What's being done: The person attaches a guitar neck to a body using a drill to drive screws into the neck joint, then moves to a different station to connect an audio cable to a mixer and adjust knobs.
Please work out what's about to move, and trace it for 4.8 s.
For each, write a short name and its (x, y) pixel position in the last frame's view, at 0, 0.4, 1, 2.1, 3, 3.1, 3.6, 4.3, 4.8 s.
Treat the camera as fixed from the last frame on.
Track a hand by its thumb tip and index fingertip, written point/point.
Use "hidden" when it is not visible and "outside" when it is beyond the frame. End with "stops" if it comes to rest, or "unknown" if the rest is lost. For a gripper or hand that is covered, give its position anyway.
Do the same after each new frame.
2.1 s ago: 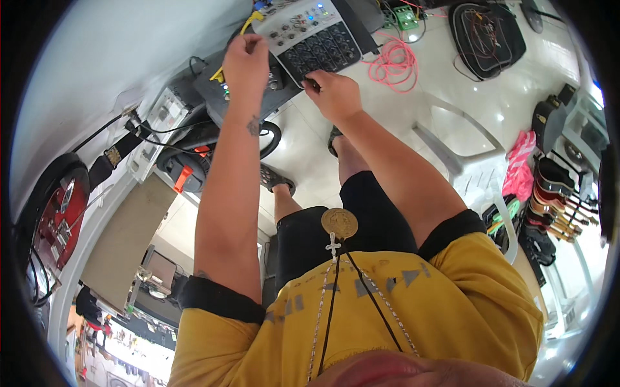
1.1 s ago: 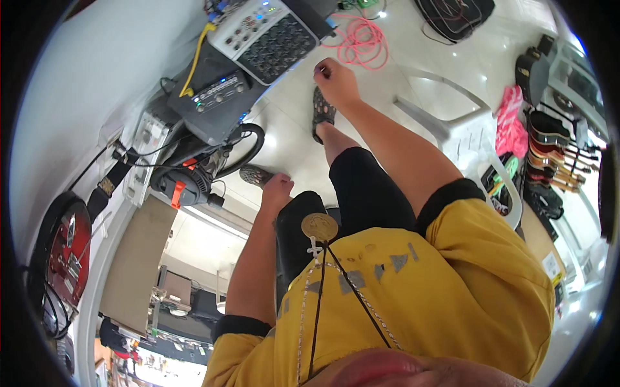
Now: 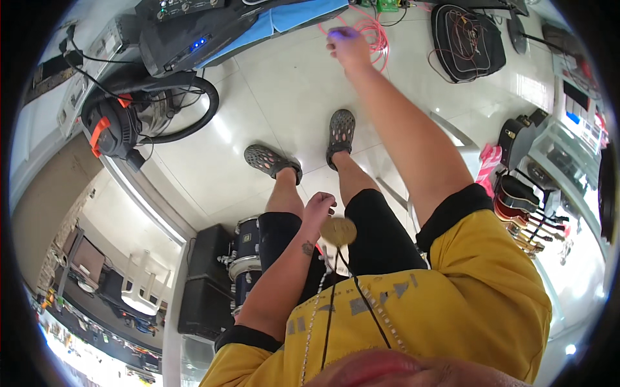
left hand: (331, 199)/(333, 200) (343, 199)/(345, 200) (346, 203)/(349, 206) (340, 194)/(343, 197) (346, 188)/(348, 191) stops
right hand: (329, 35)/(326, 36) (346, 39)/(346, 39) (309, 26)/(305, 30) outside outside outside outside outside outside

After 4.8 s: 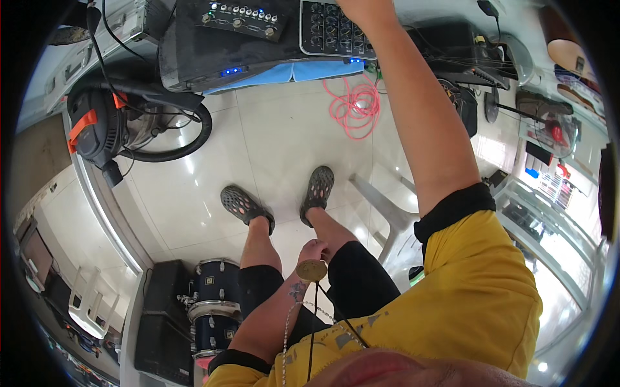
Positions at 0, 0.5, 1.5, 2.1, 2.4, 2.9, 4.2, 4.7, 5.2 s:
left hand: (325, 243)/(326, 247) (325, 245)/(325, 247) (328, 243)/(329, 245) (277, 247)/(281, 246) (241, 323)/(243, 320) (188, 334)/(189, 330) unknown
right hand: outside (371, 52)/(376, 47) (314, 47)/(319, 42) (349, 201)/(352, 191) (418, 244)/(421, 235) (170, 210)/(174, 188) unknown

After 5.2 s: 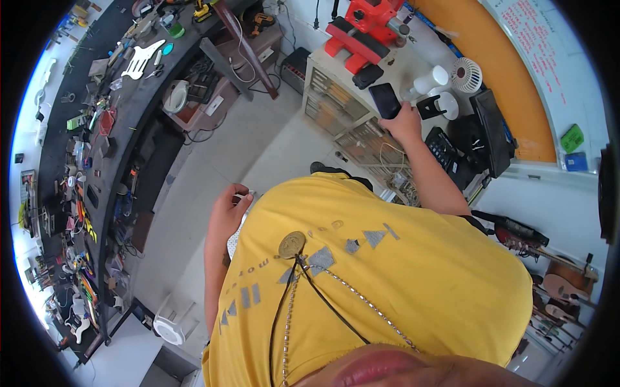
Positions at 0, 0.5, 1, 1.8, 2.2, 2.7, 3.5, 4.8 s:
black smartphone: (386, 101) (369, 79) (380, 49) (491, 66) hidden hidden hidden hidden
left hand: (250, 198)/(246, 194) (218, 210)/(215, 204) (218, 224)/(216, 220) (215, 214)/(211, 207) (207, 213)/(204, 209) (212, 220)/(209, 217) (216, 220)/(214, 217) (219, 219)/(217, 218)
right hand: (382, 121)/(404, 104) (400, 75)/(364, 64) (401, 45)/(383, 33) (508, 79)/(494, 53) unknown

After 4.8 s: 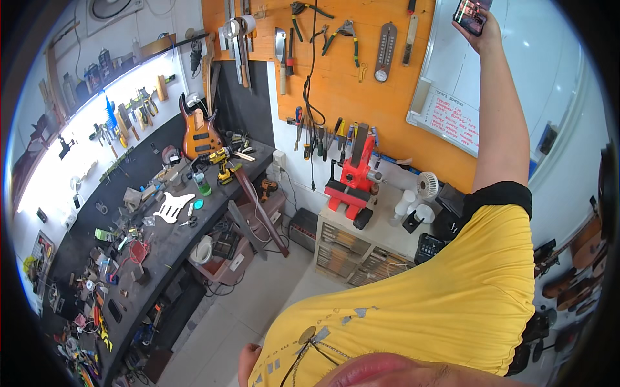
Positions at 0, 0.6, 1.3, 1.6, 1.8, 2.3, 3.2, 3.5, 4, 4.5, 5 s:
black smartphone: (472, 15) (472, 17) (474, 21) (472, 22) (474, 23) (471, 25) (472, 32) (474, 35) (473, 37) stops
right hand: (478, 11)/(468, 8) (479, 14)/(470, 14) (487, 12)/(474, 18) (482, 17)/(473, 20) (472, 21)/(469, 24) (474, 20)/(467, 21) (483, 26)/(468, 25) (491, 33)/(467, 23) (489, 34)/(467, 24) (487, 31)/(465, 21) (487, 28)/(464, 23)

